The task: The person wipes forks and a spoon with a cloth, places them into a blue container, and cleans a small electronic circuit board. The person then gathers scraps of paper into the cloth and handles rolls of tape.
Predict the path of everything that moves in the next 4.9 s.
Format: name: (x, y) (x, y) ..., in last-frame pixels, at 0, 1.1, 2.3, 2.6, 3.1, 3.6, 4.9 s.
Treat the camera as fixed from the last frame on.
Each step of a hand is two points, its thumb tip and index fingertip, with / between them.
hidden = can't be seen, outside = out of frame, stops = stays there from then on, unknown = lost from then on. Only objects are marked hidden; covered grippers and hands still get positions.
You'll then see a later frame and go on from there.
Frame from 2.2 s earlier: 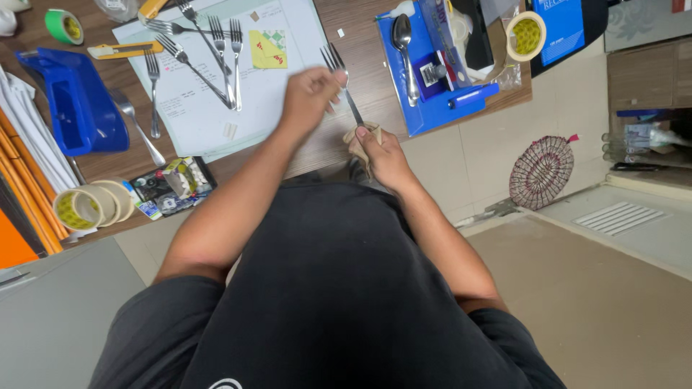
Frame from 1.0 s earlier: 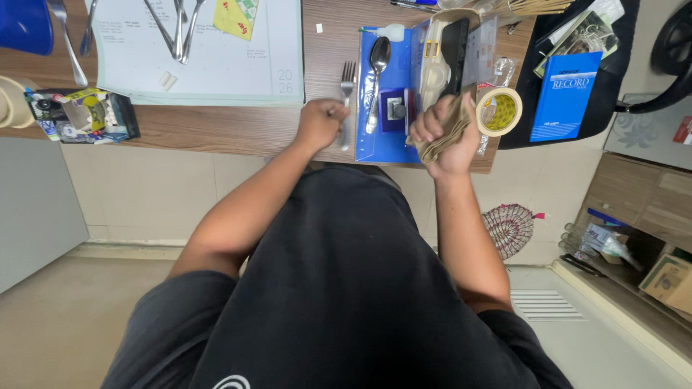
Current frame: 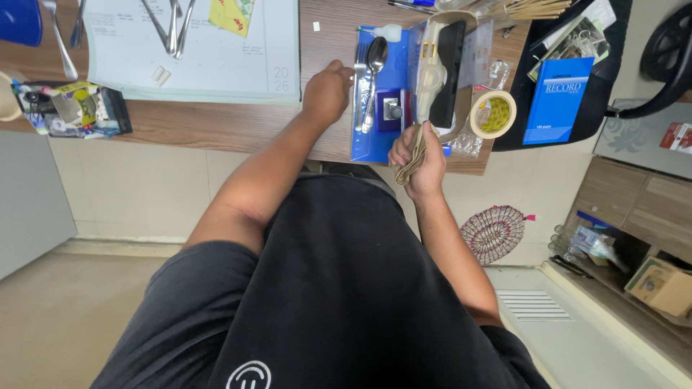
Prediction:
beige cloth: (412, 157) (80, 151) (229, 123) (318, 138) (331, 135) (177, 133) (15, 156)
clear correction tape dispenser: hidden (47, 112) (69, 120) (69, 120) (69, 120) (69, 120) (84, 128)
left hand: (349, 83)/(352, 76) outside (176, 90)/(176, 84) (293, 41)/(296, 20) (306, 42)/(309, 37) (155, 129)/(144, 120) outside
right hand: (430, 123)/(409, 144) (63, 145)/(74, 147) (219, 112)/(223, 112) (317, 128)/(313, 128) (327, 126)/(325, 123) (164, 129)/(169, 132) (0, 154)/(1, 135)

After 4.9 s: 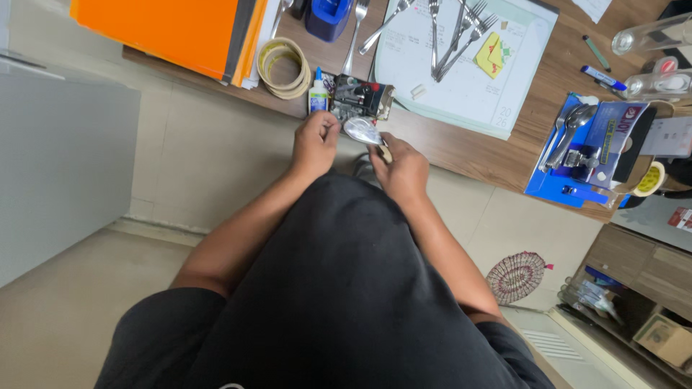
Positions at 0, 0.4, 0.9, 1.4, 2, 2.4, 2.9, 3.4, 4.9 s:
beige cloth: (384, 152) (367, 140) (423, 157) (513, 171) (501, 155) (489, 148) (443, 142) (394, 112) (378, 134)
small black organizer box of stationery: (359, 99) (359, 99) (359, 99) (359, 99) (359, 99) (359, 99) (359, 99) (359, 99) (340, 111)
small white glue bottle with blue cap: (318, 95) (318, 95) (318, 95) (318, 95) (318, 95) (318, 95) (318, 95) (318, 95) (307, 104)
clear correction tape dispenser: (361, 131) (350, 117) (337, 119) (337, 119) (337, 119) (337, 119) (337, 119) hidden (331, 124)
folded whitish paper scrap: (417, 92) (417, 92) (417, 92) (420, 104) (423, 118) (426, 129) (414, 127) (374, 103) hidden
left hand: (339, 124)/(334, 122) (339, 130)/(335, 127) (395, 158)/(389, 158) (446, 123)/(454, 97) (431, 119)/(428, 108) (438, 123)/(433, 121) (417, 133)/(411, 130) (376, 109)/(370, 103) (311, 120)/(310, 113)
right hand: (371, 147)/(382, 132) (358, 135)/(370, 119) (420, 164)/(428, 149) (507, 173)/(515, 159) (506, 154)/(499, 147) (473, 153)/(476, 143) (430, 135)/(431, 127) (383, 111)/(388, 97) (374, 132)/(379, 133)

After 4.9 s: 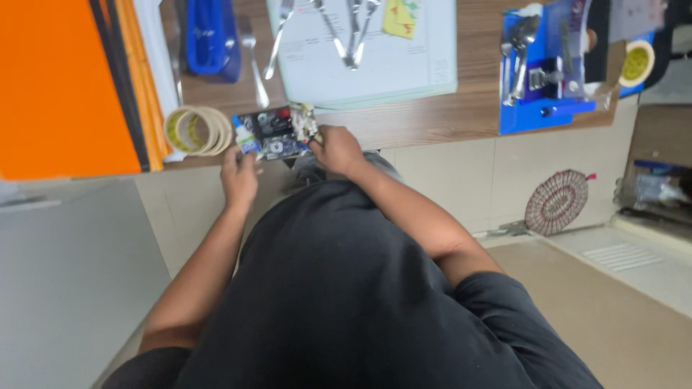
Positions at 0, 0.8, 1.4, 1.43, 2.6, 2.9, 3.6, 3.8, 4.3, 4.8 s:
beige cloth: (317, 140) (432, 157) (512, 169) (517, 167) (598, 114) (577, 118) (556, 51) (542, 77) (545, 67) (544, 66)
small black organizer box of stationery: (278, 132) (356, 154) (461, 140) (466, 138) (542, 97) (515, 121) (489, 130) stops
small white glue bottle with blue cap: (245, 138) (330, 163) (436, 130) (441, 127) (539, 66) (496, 106) (464, 122) stops
clear correction tape dispenser: (277, 147) (364, 168) (468, 151) (472, 148) (549, 99) (524, 130) (499, 138) stops
left hand: (252, 152)/(251, 146) (332, 163)/(337, 158) (455, 127)/(451, 118) (461, 125)/(455, 117) (582, 64)/(574, 47) (535, 112)/(525, 90) (496, 133)/(499, 84) (488, 130)/(498, 85) stops
right hand: (311, 141)/(319, 138) (401, 162)/(411, 156) (505, 176)/(516, 135) (506, 173)/(526, 131) (561, 116)/(606, 94) (545, 143)/(577, 104) (558, 59)/(565, 44) (546, 88)/(544, 72) (544, 83)/(537, 71) (552, 76)/(557, 66)

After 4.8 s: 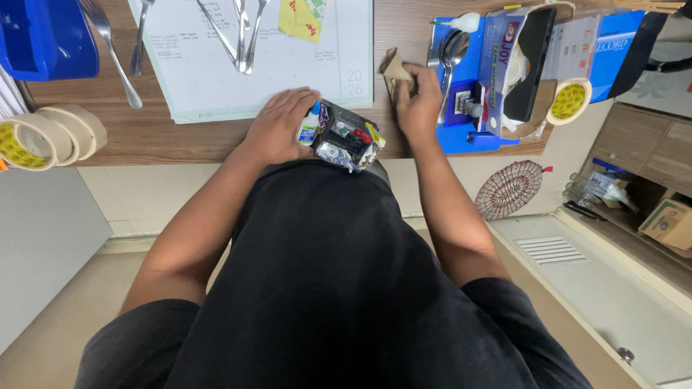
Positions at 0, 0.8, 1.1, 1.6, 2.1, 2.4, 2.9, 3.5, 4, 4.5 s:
beige cloth: (395, 68) (394, 53) (389, 68) (399, 27) (382, 91) (383, 44) (388, 39) (392, 96) (382, 162) (435, 143)
small black organizer box of stationery: (345, 136) (343, 141) (345, 137) (342, 136) (344, 138) (345, 139) (348, 136) (348, 129) (352, 124) (405, 109)
small white glue bottle with blue cap: (309, 126) (308, 129) (310, 124) (309, 124) (309, 126) (311, 125) (311, 124) (314, 115) (319, 109) (390, 81)
clear correction tape dispenser: (335, 156) (333, 158) (335, 154) (333, 153) (334, 156) (334, 157) (335, 152) (338, 146) (344, 138) (392, 118)
left hand: (315, 153)/(317, 96) (314, 153)/(317, 98) (313, 151)/(320, 96) (309, 152)/(318, 97) (306, 158)/(315, 101) (308, 157)/(318, 103) (316, 152)/(318, 96) (312, 146)/(320, 85) (315, 140)/(331, 83) (381, 91)/(424, 62)
right hand: (405, 81)/(408, 71) (404, 61)/(406, 49) (398, 77)/(401, 67) (406, 36)/(411, 27) (392, 100)/(392, 92) (394, 57)/(392, 47) (403, 52)/(398, 36) (405, 103)/(404, 92) (386, 161)/(388, 150) (413, 143)/(441, 112)

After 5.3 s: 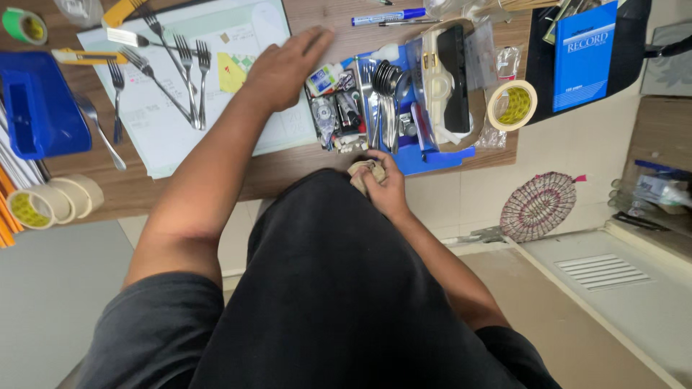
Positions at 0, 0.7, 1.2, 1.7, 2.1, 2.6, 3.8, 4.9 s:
silver fork: (203, 83) (203, 83) (203, 83) (197, 83) (188, 114) (227, 192) (387, 187) (360, 98)
beige cloth: (365, 173) (264, 165) (253, 165) (286, 196) (267, 201) (241, 189) (384, 196) (378, 172)
left hand: (290, 79)/(326, 34) (212, 181)/(213, 173) (185, 143)/(189, 135) (190, 99)/(183, 95) (188, 129)/(182, 129) (204, 207)/(204, 205) (376, 204)/(378, 212) (364, 48)/(356, 52)
right hand: (361, 169)/(367, 152) (261, 169)/(264, 153) (267, 159)/(252, 153) (288, 175)/(280, 183) (284, 176)/(250, 179) (269, 178)/(235, 167) (392, 189)/(377, 186) (370, 165)/(371, 165)

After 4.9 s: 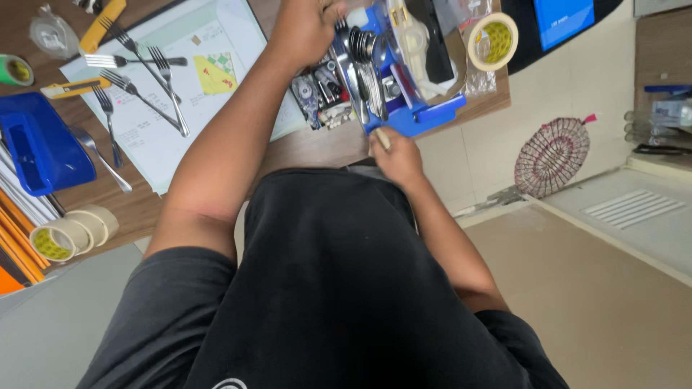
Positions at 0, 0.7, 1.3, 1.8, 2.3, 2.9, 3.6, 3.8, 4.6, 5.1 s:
silver fork: (348, 67) (339, 79) hidden hidden hidden hidden hidden hidden hidden hidden
beige cloth: (382, 139) (383, 125) (374, 120) (373, 121) (367, 120) (363, 119) (362, 119) (361, 119) (357, 113) (357, 109)
stack of silver spoons: (368, 70) (368, 70) (355, 75) stops
left hand: (341, 11)/(335, 19) (333, 41)/(326, 42) (327, 58)/(324, 42) (327, 47)/(325, 48) (327, 56)/(326, 40) (352, 49)/(337, 39) (337, 54)/(341, 43) (344, 53)/(347, 43) (343, 52)/(347, 43) (352, 55)/(358, 49)
right hand: (372, 134)/(374, 134) (364, 124)/(387, 116) (359, 116)/(378, 108) (363, 115)/(374, 110) (357, 114)/(369, 106) (359, 116)/(367, 102) (359, 118)/(369, 100) (358, 117)/(368, 99) (352, 114)/(363, 96) (353, 109)/(364, 97)

